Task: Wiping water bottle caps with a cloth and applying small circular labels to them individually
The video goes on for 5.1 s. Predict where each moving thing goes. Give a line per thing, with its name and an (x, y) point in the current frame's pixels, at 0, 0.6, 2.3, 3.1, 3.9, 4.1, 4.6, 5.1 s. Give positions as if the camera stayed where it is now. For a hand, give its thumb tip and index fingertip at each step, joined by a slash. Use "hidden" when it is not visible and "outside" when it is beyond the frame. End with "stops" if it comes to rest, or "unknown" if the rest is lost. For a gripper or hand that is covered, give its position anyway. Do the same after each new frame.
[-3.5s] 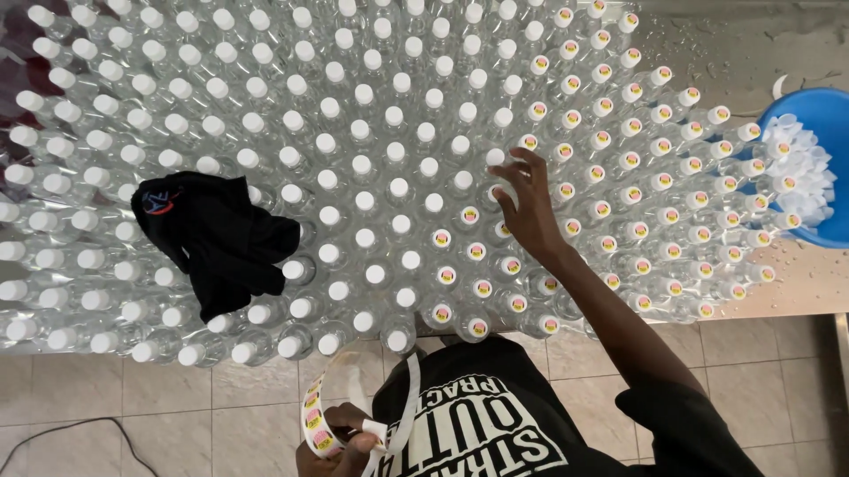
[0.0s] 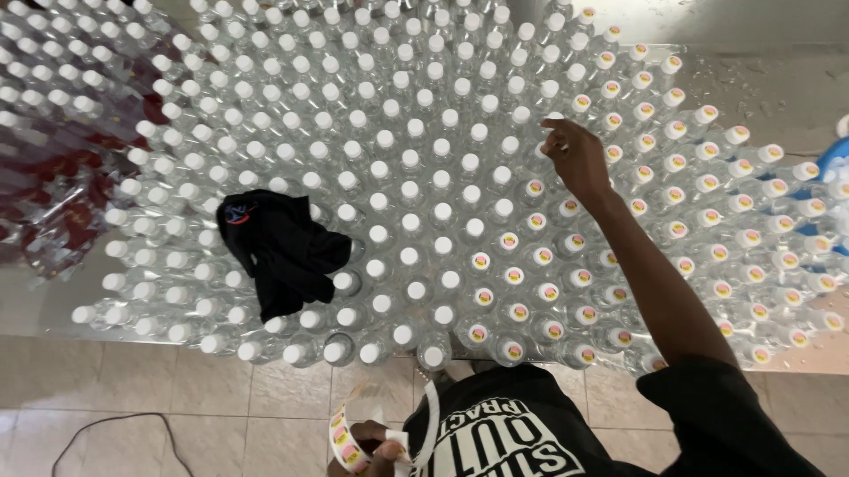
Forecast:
roll of round labels: (349, 441) (354, 442) (341, 465) outside outside outside (284, 474) (291, 460)
left hand: (396, 435)/(396, 439) (410, 436)/(403, 442) (389, 441)/(385, 448) outside/(329, 443) (329, 464)/(325, 465) (338, 467)/(330, 472) (334, 453)/(336, 442) (342, 447)/(344, 444)
right hand: (548, 148)/(543, 128) (559, 142)/(549, 128) (515, 184)/(510, 177) (343, 469)/(345, 450) (331, 473)/(329, 466) (340, 475)/(334, 461) (346, 452)/(337, 429) (353, 445)/(344, 427)

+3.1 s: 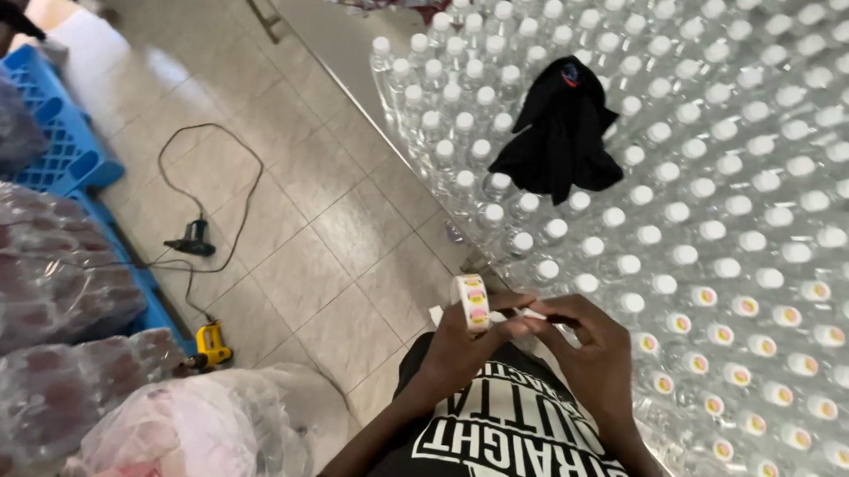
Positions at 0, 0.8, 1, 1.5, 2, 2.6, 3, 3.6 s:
roll of round labels: (474, 302) (454, 285) (464, 283) (482, 282) (494, 279) (495, 284) (486, 293) (486, 291)
left hand: (522, 325)/(527, 297) (512, 309)/(496, 306) (516, 318)/(496, 315) (527, 306)/(528, 301) (533, 309)/(531, 308) (537, 328)/(517, 321) (534, 337)/(524, 312) (541, 333)/(521, 323)
right hand: (526, 323)/(532, 312) (526, 316)/(528, 310) (526, 324)/(533, 311) (546, 315)/(562, 293) (554, 316)/(571, 297) (551, 328)/(589, 288) (552, 333)/(597, 286) (569, 344)/(607, 307)

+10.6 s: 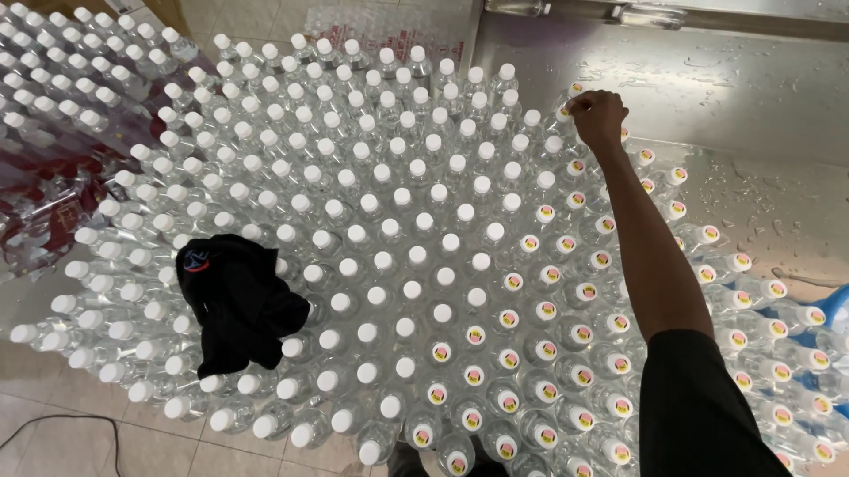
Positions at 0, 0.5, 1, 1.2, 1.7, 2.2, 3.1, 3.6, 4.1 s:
right hand: (571, 104)/(568, 105) (421, 476)/(427, 473) outside outside outside outside outside outside outside

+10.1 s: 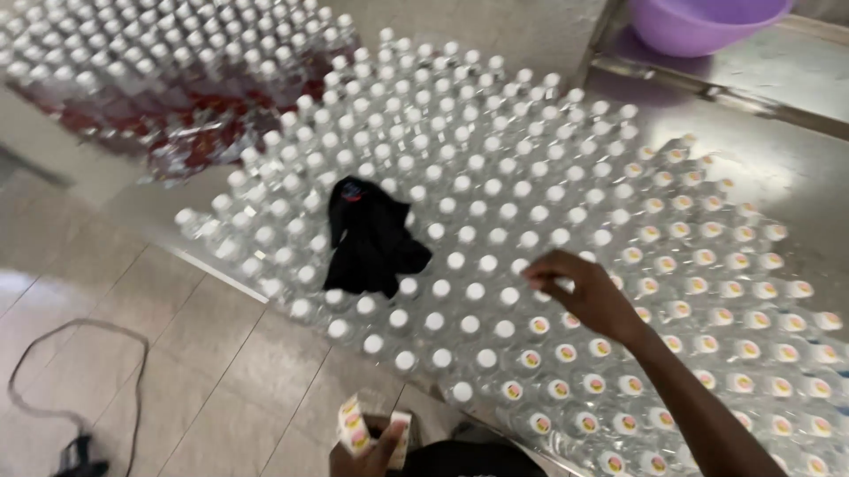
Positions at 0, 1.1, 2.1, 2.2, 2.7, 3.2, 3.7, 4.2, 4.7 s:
roll of round labels: (354, 427) (320, 472) (322, 474) (324, 476) (326, 476) (327, 469) stops
left hand: (400, 426)/(383, 446) outside/(379, 472) outside outside/(379, 461) outside outside/(380, 447) outside outside outside
right hand: (534, 286)/(524, 275) outside/(379, 467) outside outside/(403, 467) outside/(410, 466) outside/(409, 437) outside/(403, 445) outside/(402, 447) outside/(391, 447)

